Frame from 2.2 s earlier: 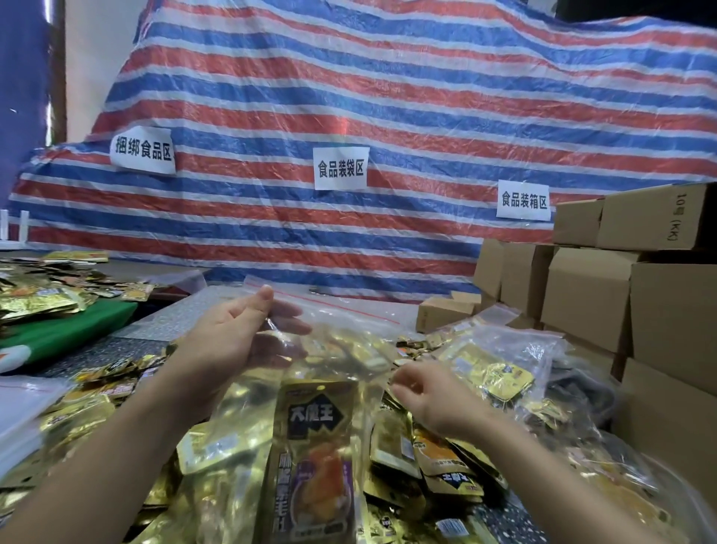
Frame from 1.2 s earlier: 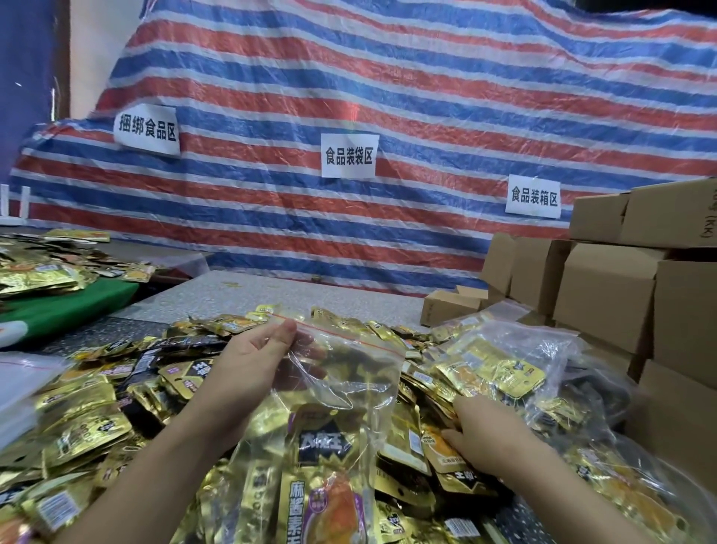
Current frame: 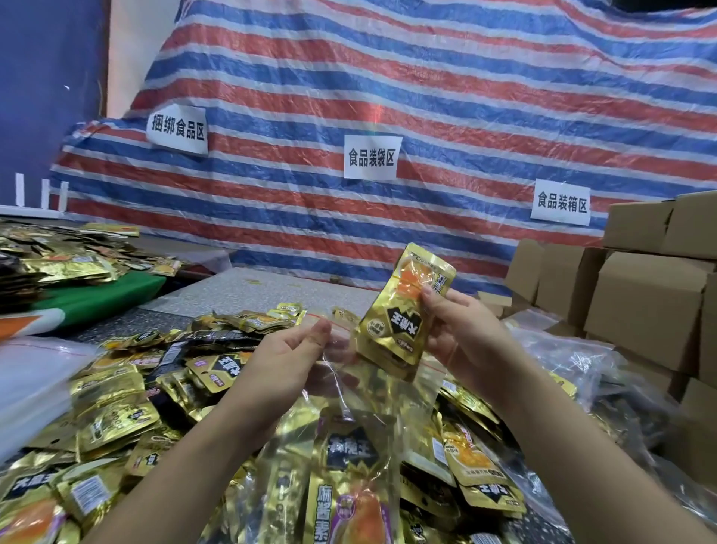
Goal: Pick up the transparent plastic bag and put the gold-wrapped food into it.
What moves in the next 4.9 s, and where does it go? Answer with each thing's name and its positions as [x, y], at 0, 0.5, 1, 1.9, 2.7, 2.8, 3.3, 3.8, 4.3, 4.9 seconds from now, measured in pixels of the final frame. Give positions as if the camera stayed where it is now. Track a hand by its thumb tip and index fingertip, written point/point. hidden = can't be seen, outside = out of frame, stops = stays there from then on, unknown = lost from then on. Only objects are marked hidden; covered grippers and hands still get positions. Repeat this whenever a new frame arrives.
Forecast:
clear zip bag with gold packets: [342, 437] [348, 443] [350, 445] [348, 453] [352, 449] [357, 449] [352, 446] [359, 428] [381, 388] [381, 417]
gold snack packet with orange picture: [406, 311] [412, 309] [419, 305] [418, 320] [378, 363] [382, 366] [377, 379] [378, 393] [381, 426] [372, 457]
left hand: [329, 321]/[351, 346] [338, 330]/[360, 352] [340, 330]/[361, 351] [347, 344]/[363, 361] [341, 328]/[366, 351] [337, 323]/[361, 347] [332, 319]/[357, 350] [350, 287]/[390, 328] [360, 218]/[390, 266] [362, 269]/[376, 302]
right hand: [418, 291]/[402, 295] [426, 291]/[405, 301] [433, 279]/[414, 286] [423, 292]/[405, 303] [377, 336]/[365, 343] [378, 328]/[373, 353] [383, 335]/[389, 360] [408, 343]/[410, 356] [468, 286]/[466, 308] [450, 325]/[416, 336]

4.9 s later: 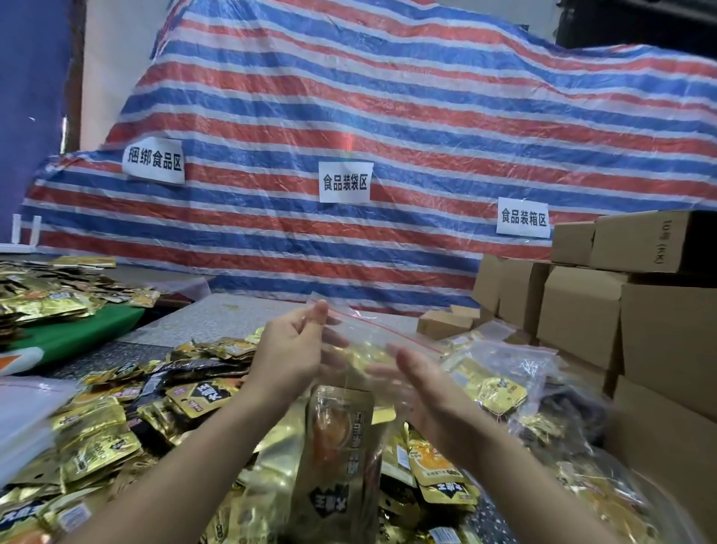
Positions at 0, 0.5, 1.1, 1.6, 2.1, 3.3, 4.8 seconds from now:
clear zip bag with gold packets: [342, 426] [364, 415] [377, 398] [376, 389] [382, 355] [389, 359] [344, 342]
gold snack packet with orange picture: [334, 462] [379, 452] [400, 439] [411, 426] [408, 400] [410, 411] [332, 399]
left hand: [322, 299]/[337, 326] [349, 301]/[349, 326] [340, 300]/[346, 318] [371, 301]/[374, 318] [388, 282]/[391, 292] [388, 288]/[395, 299] [309, 242]/[322, 256]
right hand: [393, 344]/[373, 354] [403, 339]/[371, 367] [419, 327]/[402, 341] [362, 314]/[362, 302] [387, 296]/[393, 315] [386, 291]/[389, 305] [395, 311]/[401, 323]

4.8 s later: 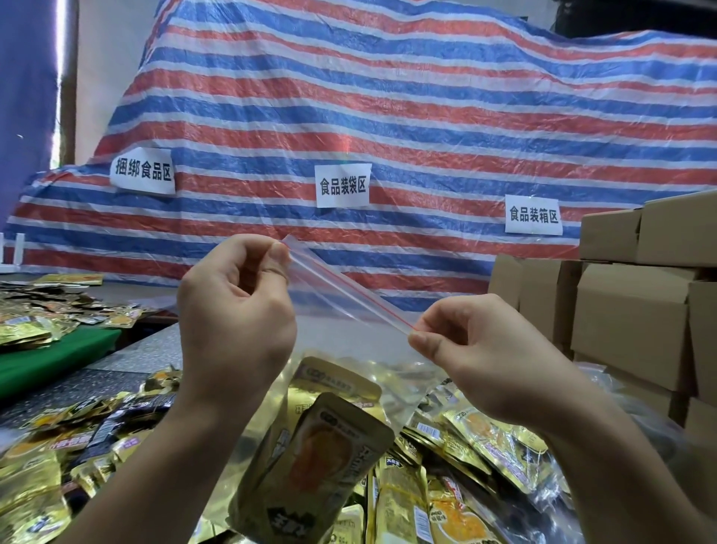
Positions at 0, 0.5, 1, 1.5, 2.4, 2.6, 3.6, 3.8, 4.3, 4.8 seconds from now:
clear zip bag with gold packets: [330, 387] [327, 380] [338, 395] [390, 422] [548, 387] [556, 410] stops
gold snack packet with orange picture: [316, 471] [311, 466] [328, 473] [405, 489] [513, 388] [504, 408] stops
left hand: [280, 242]/[298, 260] [276, 236]/[293, 254] [312, 252]/[328, 269] [356, 293]/[355, 291] [332, 282]/[343, 283] [337, 284]/[347, 285] [364, 285]/[380, 309] [360, 319]/[373, 346] [217, 356]/[204, 418] [22, 432]/outside
right hand: [403, 332]/[413, 349] [409, 329]/[434, 357] [386, 325]/[389, 351] [371, 356]/[393, 358] [572, 391]/[594, 388] [582, 351]/[609, 336] [490, 381]/[497, 383] [490, 381]/[496, 402] [395, 383]/[408, 434] [312, 376]/[317, 427]

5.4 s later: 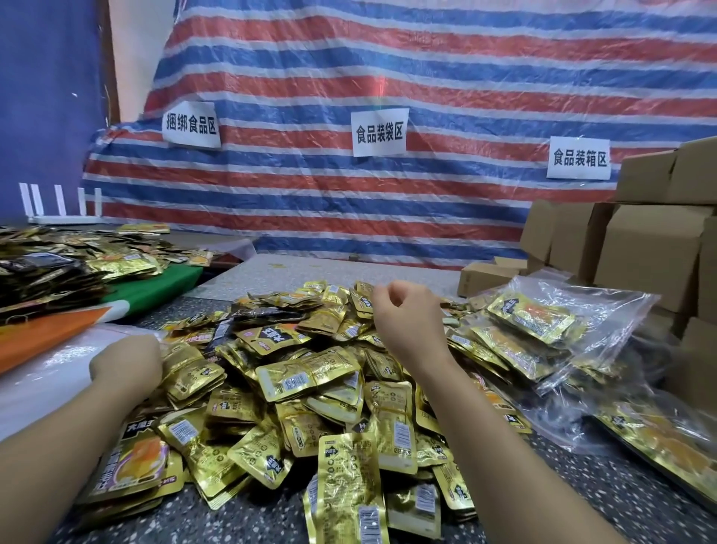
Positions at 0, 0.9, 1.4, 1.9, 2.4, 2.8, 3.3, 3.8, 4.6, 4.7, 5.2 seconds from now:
clear zip bag: [62, 376] [399, 276] [445, 331] [449, 326] [436, 326] [437, 332] [428, 316] [430, 318] [437, 313] [416, 295] [420, 318]
left hand: [136, 362]/[144, 370] [364, 234]/[370, 233] [421, 327]/[429, 310] [461, 400]/[450, 342] [425, 352]/[414, 366] [423, 354]/[410, 376] [368, 314]/[368, 339] [381, 314]/[378, 337] [395, 314]/[399, 308] [364, 280]/[371, 283] [342, 240]/[351, 253]
right hand: [378, 288]/[387, 319] [449, 264]/[459, 265] [476, 288]/[430, 326] [447, 332]/[423, 336] [414, 357]/[402, 364] [417, 374]/[404, 383] [467, 336]/[461, 359] [443, 346]/[463, 302] [469, 298]/[484, 273] [497, 259]/[460, 266] [470, 263]/[462, 275]

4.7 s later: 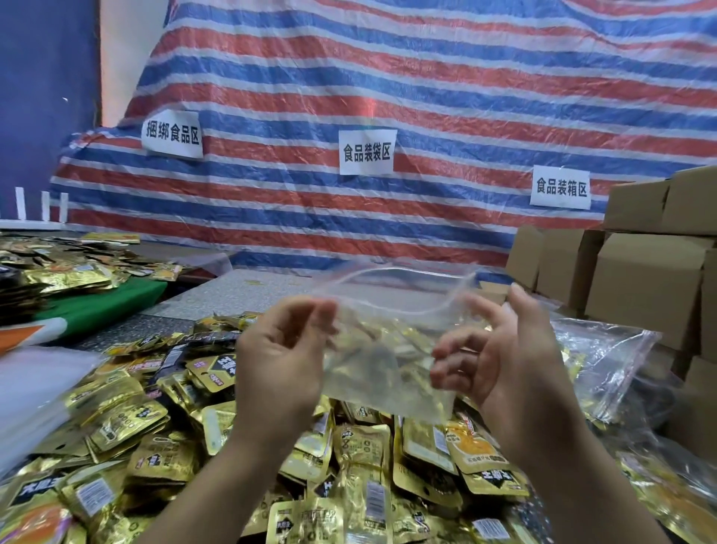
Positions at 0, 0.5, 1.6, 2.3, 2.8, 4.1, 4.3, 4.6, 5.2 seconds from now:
clear zip bag: [394, 337] [396, 361] [375, 420] [374, 430] [380, 446] [383, 395] [383, 369] [378, 369] [352, 418]
gold snack packet with barcode: [427, 442] [427, 442] hidden [469, 368] [449, 332] [368, 445] [372, 448] [356, 460] [347, 483]
left hand: [333, 308]/[342, 311] [313, 257]/[322, 273] [320, 311]/[326, 346] [341, 345]/[346, 360] [364, 369]/[366, 384] [345, 290]/[355, 314] [354, 254]/[359, 274] [334, 234]/[343, 254] [306, 310]/[320, 325]
right hand: [494, 287]/[449, 293] [461, 291]/[452, 304] [374, 435]/[398, 429] [460, 370]/[453, 372] [451, 351]/[435, 328] [405, 310]/[392, 303] [417, 292]/[409, 287] [479, 220]/[456, 247] [460, 416]/[484, 434]

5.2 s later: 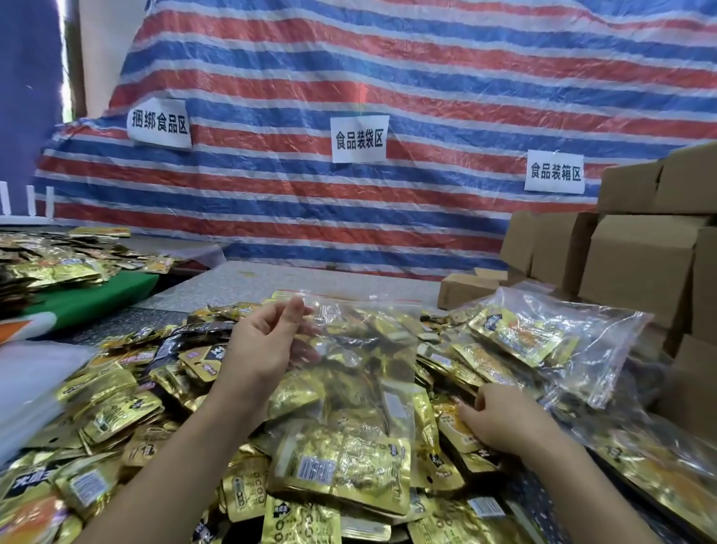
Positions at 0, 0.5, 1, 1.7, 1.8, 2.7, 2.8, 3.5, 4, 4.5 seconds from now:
clear zip bag: [347, 404] [351, 404] [354, 405] [358, 414] [352, 414] [345, 423] [342, 429] [337, 437] [353, 433] [359, 441]
gold snack packet with barcode: [342, 467] [343, 468] [341, 471] [341, 472] [339, 473] [337, 474] [337, 476] [333, 483] [337, 491] [335, 495]
gold snack packet with red lettering: [462, 432] [470, 438] [501, 383] [425, 229] [402, 243] [353, 317] [347, 335] [339, 357] [357, 354] [361, 364]
left hand: [298, 297]/[313, 312] [300, 304]/[319, 318] [313, 312]/[328, 324] [329, 318]/[340, 329] [328, 316]/[339, 326] [318, 305]/[344, 321] [316, 306]/[338, 331] [318, 310]/[344, 323] [319, 311]/[345, 320] [334, 319]/[357, 334]
right hand: [455, 399]/[479, 417] [442, 416]/[468, 396] [496, 375]/[490, 389] [423, 235]/[428, 216] [395, 263]/[406, 233] [374, 316]/[357, 293] [375, 329]/[356, 315] [367, 345]/[352, 338] [386, 338]/[385, 351] [389, 357]/[390, 365]

